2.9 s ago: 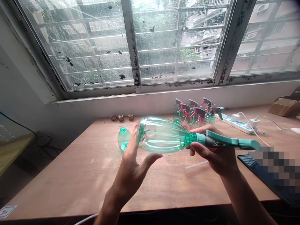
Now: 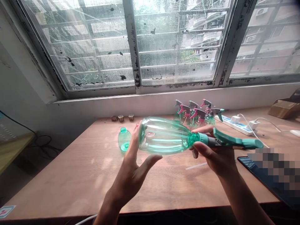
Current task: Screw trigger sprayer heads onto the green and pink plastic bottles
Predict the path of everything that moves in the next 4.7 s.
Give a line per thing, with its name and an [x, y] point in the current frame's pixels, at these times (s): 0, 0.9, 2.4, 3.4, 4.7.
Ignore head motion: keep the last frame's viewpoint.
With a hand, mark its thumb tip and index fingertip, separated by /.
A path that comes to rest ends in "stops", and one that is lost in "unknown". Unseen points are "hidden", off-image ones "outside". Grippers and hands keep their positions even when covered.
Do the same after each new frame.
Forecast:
teal and grey trigger sprayer: [225, 141] [220, 136] [230, 139] [226, 143] [232, 158]
left hand: [157, 152]/[144, 124] [160, 151]/[142, 122] [162, 157]/[146, 125] [152, 151]/[144, 130] [139, 146]/[145, 133]
right hand: [191, 144]/[194, 137] [191, 139]/[191, 134] [199, 142]/[197, 137] [192, 144]/[193, 139] [188, 151]/[194, 136]

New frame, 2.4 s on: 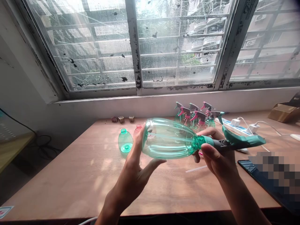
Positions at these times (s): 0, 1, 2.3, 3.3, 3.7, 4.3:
green plastic bottle: [169, 139] [164, 141] [165, 137] [154, 155] [142, 160] [136, 165]
teal and grey trigger sprayer: [230, 142] [226, 146] [232, 161] [222, 177] [200, 156] [189, 147]
left hand: [162, 159]/[147, 127] [153, 152]/[145, 132] [140, 148]/[146, 134] [132, 163]/[142, 126] [125, 161]/[127, 143] [127, 171]/[126, 150]
right hand: [199, 144]/[197, 139] [192, 146]/[194, 141] [189, 153]/[194, 139] [185, 178]/[185, 152] [175, 165]/[170, 156] [174, 154]/[170, 162]

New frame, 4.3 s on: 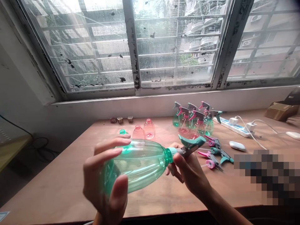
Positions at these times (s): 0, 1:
green plastic bottle: [136, 166] [182, 130]
teal and grey trigger sprayer: [188, 147] [186, 118]
left hand: [128, 172]/[126, 151] [157, 111]/[153, 106]
right hand: [174, 154]/[170, 162] [182, 121]/[187, 122]

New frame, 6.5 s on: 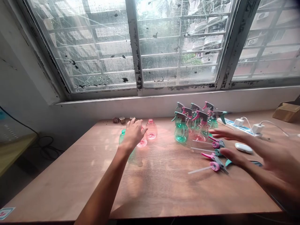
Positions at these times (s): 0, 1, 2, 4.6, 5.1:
pink plastic bottle: [142, 140] [149, 175] [151, 164] [156, 154] [156, 155]
pink and grey trigger sprayer: [216, 163] hidden [263, 138] [183, 150] [183, 151]
left hand: [147, 128]/[144, 122] [150, 190]/[154, 163] [155, 181]/[155, 154] [161, 161]/[160, 143] [161, 161]/[160, 145]

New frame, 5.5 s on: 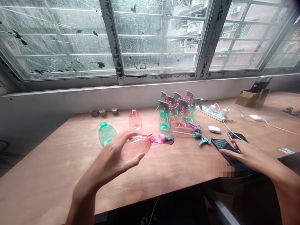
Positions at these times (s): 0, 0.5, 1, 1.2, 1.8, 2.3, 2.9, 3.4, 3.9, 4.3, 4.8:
pink plastic bottle: [136, 147] [131, 147] [127, 146] [132, 147] [134, 133] [132, 127] [134, 131] [133, 128] [136, 127] [135, 126] [133, 127]
pink and grey trigger sprayer: [165, 139] [161, 139] [154, 138] [158, 139] [163, 134] [165, 135] [171, 134] [170, 133] [174, 131] [173, 134] [172, 135]
left hand: [141, 152]/[141, 136] [138, 151]/[137, 136] [135, 156]/[134, 133] [139, 159]/[139, 134] [137, 144]/[116, 114] [120, 132]/[117, 118] [133, 152]/[118, 116] [132, 144]/[115, 111] [133, 146]/[115, 113] [128, 141]/[116, 114] [127, 149]/[111, 120]

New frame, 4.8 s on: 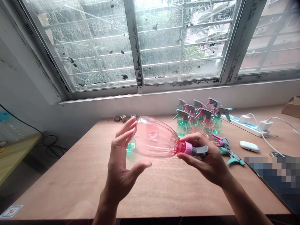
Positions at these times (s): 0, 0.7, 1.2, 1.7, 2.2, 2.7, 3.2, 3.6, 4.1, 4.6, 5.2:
pink plastic bottle: [156, 137] [157, 137] [158, 134] [157, 135] [156, 135] [154, 136] [154, 138] [158, 134] [159, 134] [155, 132] [153, 132]
pink and grey trigger sprayer: [195, 150] [202, 147] [201, 146] [200, 147] [200, 148] [195, 147] [195, 151] [199, 146] [202, 146] [198, 147] [193, 149]
left hand: [151, 160]/[138, 131] [150, 156]/[137, 132] [147, 155]/[137, 128] [143, 149]/[137, 131] [146, 151]/[137, 131] [142, 148]/[137, 132] [143, 149]/[137, 131] [145, 150]/[137, 129] [147, 150]/[139, 126] [147, 148]/[138, 124] [143, 145]/[133, 126]
right hand: [176, 155]/[181, 146] [181, 151]/[187, 142] [183, 150]/[186, 144] [180, 151]/[186, 143] [180, 153]/[186, 144] [177, 152]/[182, 144] [176, 154]/[182, 145] [181, 150]/[185, 146] [185, 150]/[188, 144] [178, 151]/[184, 144] [176, 152]/[180, 147]

